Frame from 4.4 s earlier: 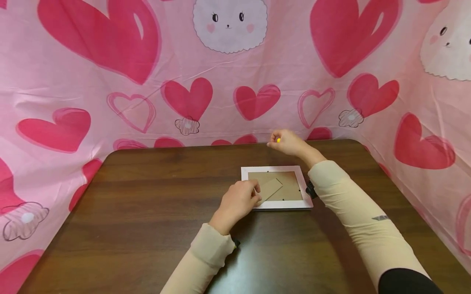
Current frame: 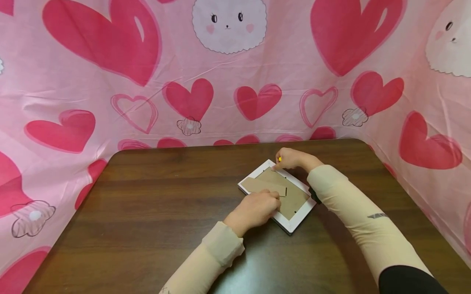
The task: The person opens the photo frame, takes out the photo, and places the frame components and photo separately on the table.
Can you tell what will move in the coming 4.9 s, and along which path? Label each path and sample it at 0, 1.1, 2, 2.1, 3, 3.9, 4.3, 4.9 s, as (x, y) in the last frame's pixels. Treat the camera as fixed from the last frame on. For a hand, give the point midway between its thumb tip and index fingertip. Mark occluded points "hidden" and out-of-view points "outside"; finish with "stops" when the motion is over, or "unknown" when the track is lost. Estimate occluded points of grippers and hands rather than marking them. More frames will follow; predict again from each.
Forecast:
yellow-handled screwdriver: (280, 159) (288, 161) (294, 161) (299, 157) (308, 172) (278, 181) (277, 184) (278, 188)
left hand: (274, 215) (259, 205) (251, 200) (251, 199) (244, 187) (247, 198) (248, 204) (250, 206)
right hand: (277, 169) (286, 170) (290, 171) (293, 166) (322, 149) (292, 169) (291, 173) (290, 176)

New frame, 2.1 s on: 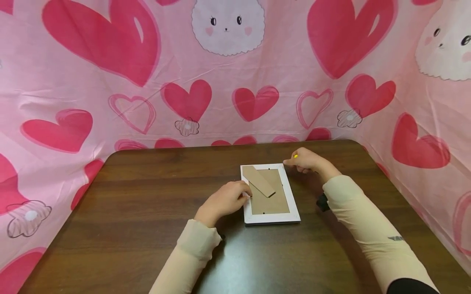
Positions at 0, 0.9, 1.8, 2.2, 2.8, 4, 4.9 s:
yellow-handled screwdriver: (296, 157) (305, 171) (275, 181) (275, 184) (275, 188) (270, 188) (268, 186)
left hand: (249, 198) (242, 187) (245, 197) (246, 203) (248, 206) (244, 203) (245, 202)
right hand: (290, 166) (318, 150) (289, 169) (288, 173) (287, 176) (284, 178) (283, 176)

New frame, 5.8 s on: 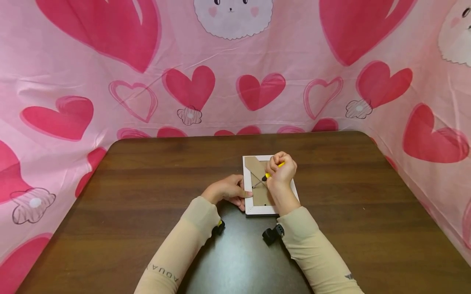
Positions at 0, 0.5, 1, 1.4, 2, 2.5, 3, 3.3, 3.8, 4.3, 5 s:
yellow-handled screwdriver: (268, 176) (264, 174) (261, 175) (257, 174) (251, 173) (250, 173) hidden hidden hidden (250, 172) (257, 172)
right hand: (280, 161) (272, 159) (265, 159) (259, 158) (251, 156) (247, 154) (246, 154) (245, 154) (243, 155) (247, 153) (259, 152)

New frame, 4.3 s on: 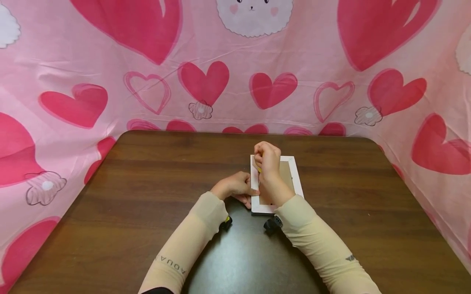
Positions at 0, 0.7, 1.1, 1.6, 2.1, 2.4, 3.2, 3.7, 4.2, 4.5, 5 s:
yellow-handled screwdriver: (260, 170) (267, 170) (274, 164) (279, 159) (299, 143) (295, 146) (287, 153) (291, 154) (295, 154) (297, 155) (301, 157)
left hand: (255, 194) (255, 194) (255, 194) (254, 194) (257, 189) (277, 201) (284, 215) (279, 211) (274, 207) (274, 206) (267, 202)
right hand: (258, 151) (270, 151) (283, 145) (288, 137) (296, 118) (289, 125) (281, 160) (282, 160) (289, 161) (291, 162) (296, 166)

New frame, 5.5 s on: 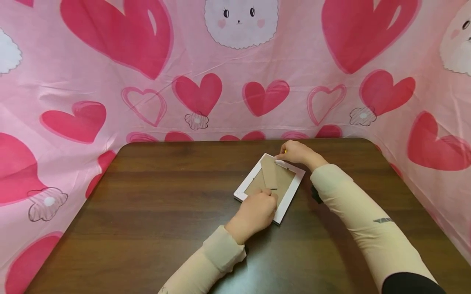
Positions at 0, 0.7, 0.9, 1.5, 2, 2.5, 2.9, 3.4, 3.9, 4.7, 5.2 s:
yellow-handled screwdriver: (285, 151) hidden hidden hidden hidden hidden hidden hidden hidden (312, 160) (283, 163)
left hand: (273, 210) (279, 220) (278, 220) (273, 217) (268, 214) (260, 209) (255, 206) (252, 201) (253, 200) (242, 177) (246, 180)
right hand: (279, 160) (275, 164) (276, 164) (286, 164) (293, 167) (297, 169) (301, 173) (302, 175) (303, 176) (326, 139) (303, 150)

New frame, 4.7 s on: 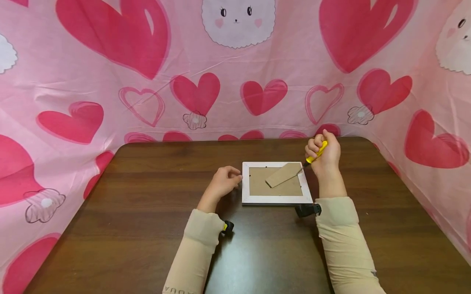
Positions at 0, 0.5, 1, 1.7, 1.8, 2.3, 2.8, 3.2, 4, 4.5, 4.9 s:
yellow-handled screwdriver: (310, 159) (282, 162) (274, 167) (272, 169) (272, 169) (272, 169) (271, 169) (271, 170) (258, 164) (261, 163) (264, 162)
left hand: (241, 176) (245, 180) (247, 185) stops
right hand: (324, 138) (301, 149) (292, 154) (290, 156) (290, 156) (289, 158) (288, 158) (288, 160) (264, 148) (247, 146) (275, 144)

